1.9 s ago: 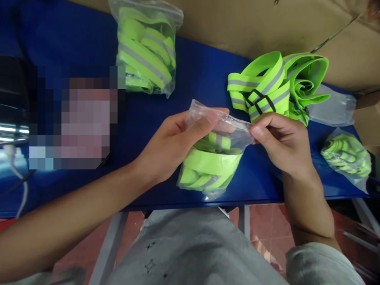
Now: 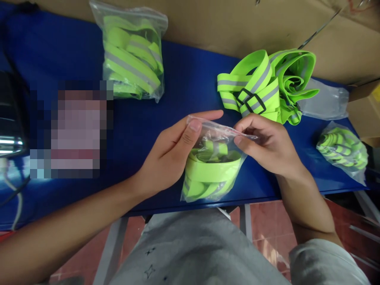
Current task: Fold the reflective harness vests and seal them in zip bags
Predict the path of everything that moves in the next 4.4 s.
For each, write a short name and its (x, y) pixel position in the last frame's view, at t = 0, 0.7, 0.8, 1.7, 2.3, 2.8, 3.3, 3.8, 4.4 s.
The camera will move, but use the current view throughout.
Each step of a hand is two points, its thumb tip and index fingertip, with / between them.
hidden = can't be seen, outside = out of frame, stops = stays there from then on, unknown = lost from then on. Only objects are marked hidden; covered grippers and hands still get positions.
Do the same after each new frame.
clear zip bag with folded neon vest: (214, 162) (209, 161) (209, 161) (207, 169) (206, 172) (213, 171) (201, 149) (206, 70) (179, 50)
left hand: (201, 122)/(221, 116) (202, 121)/(214, 128) (204, 121)/(215, 128) (216, 138)/(213, 139) (215, 139)/(215, 141) (213, 130)/(226, 136) (178, 84)/(202, 100) (215, 97)/outside (218, 96)/(228, 71)
right hand: (232, 138)/(236, 141) (231, 142)/(236, 137) (229, 142)/(235, 136) (225, 143)/(227, 143) (221, 144)/(221, 145) (226, 140)/(228, 141) (238, 128)/(235, 128) (320, 80)/(289, 87) (242, 113)/(264, 79)

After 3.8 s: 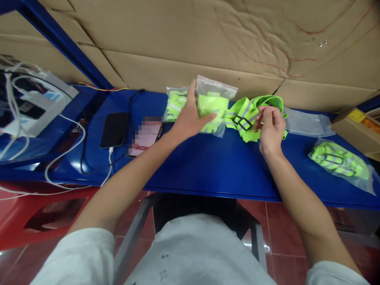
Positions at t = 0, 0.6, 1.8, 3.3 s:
clear zip bag with folded neon vest: (213, 107) (200, 100) (197, 100) (197, 100)
neon reflective harness vest with black buckle: (243, 119) (240, 117) (229, 126) (216, 134)
left hand: (216, 117)/(200, 81) (220, 119)/(225, 107) (193, 121)/(190, 113) (208, 152)/(212, 144)
right hand: (265, 105)/(258, 111) (236, 129)/(247, 109) (283, 104)/(276, 107) (213, 157)/(211, 131)

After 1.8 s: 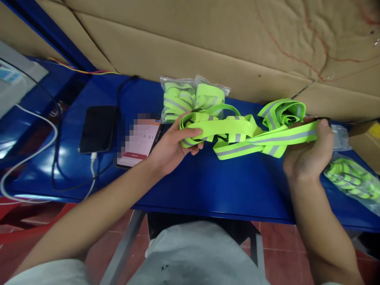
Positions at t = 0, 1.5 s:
neon reflective harness vest with black buckle: (243, 135) (227, 142)
left hand: (205, 132)/(200, 119) (219, 167)/(225, 158)
right hand: (324, 120)/(311, 121) (225, 176)/(227, 145)

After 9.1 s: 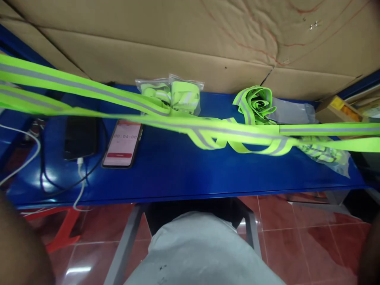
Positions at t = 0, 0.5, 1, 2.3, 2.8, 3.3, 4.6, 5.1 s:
neon reflective harness vest with black buckle: hidden hidden (214, 146) (231, 119) (208, 149) (206, 152) (196, 147) (217, 91)

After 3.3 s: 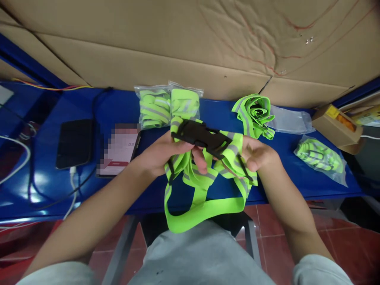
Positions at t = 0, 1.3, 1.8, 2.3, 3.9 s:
neon reflective harness vest with black buckle: (207, 166) (197, 161) (222, 114) (195, 169) (199, 158)
right hand: (253, 170)/(226, 165) (206, 131)/(200, 118) unknown

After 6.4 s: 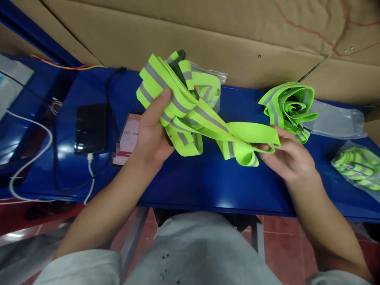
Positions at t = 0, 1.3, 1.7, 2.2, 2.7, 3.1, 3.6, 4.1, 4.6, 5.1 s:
neon reflective harness vest with black buckle: (190, 111) (193, 123) (192, 128) (199, 136) (217, 180) (211, 185) (216, 181) (215, 171) (206, 179) (209, 166)
left hand: (171, 85)/(189, 85) (190, 115)/(208, 109) (184, 104)/(199, 97) (201, 119)/(201, 96) (232, 171)/(230, 155) (234, 173)/(231, 157) (232, 169)/(228, 160) (234, 166)/(243, 172) (227, 155)/(238, 177) (224, 142)/(233, 148)
right hand: (264, 140)/(264, 142) (234, 152)/(229, 134) (224, 165)/(210, 169) (225, 188)/(212, 170) (215, 165)/(207, 131) (203, 156)/(200, 116) (213, 156)/(210, 138) (230, 156)/(219, 135) (221, 164)/(205, 142) (234, 160)/(215, 138)

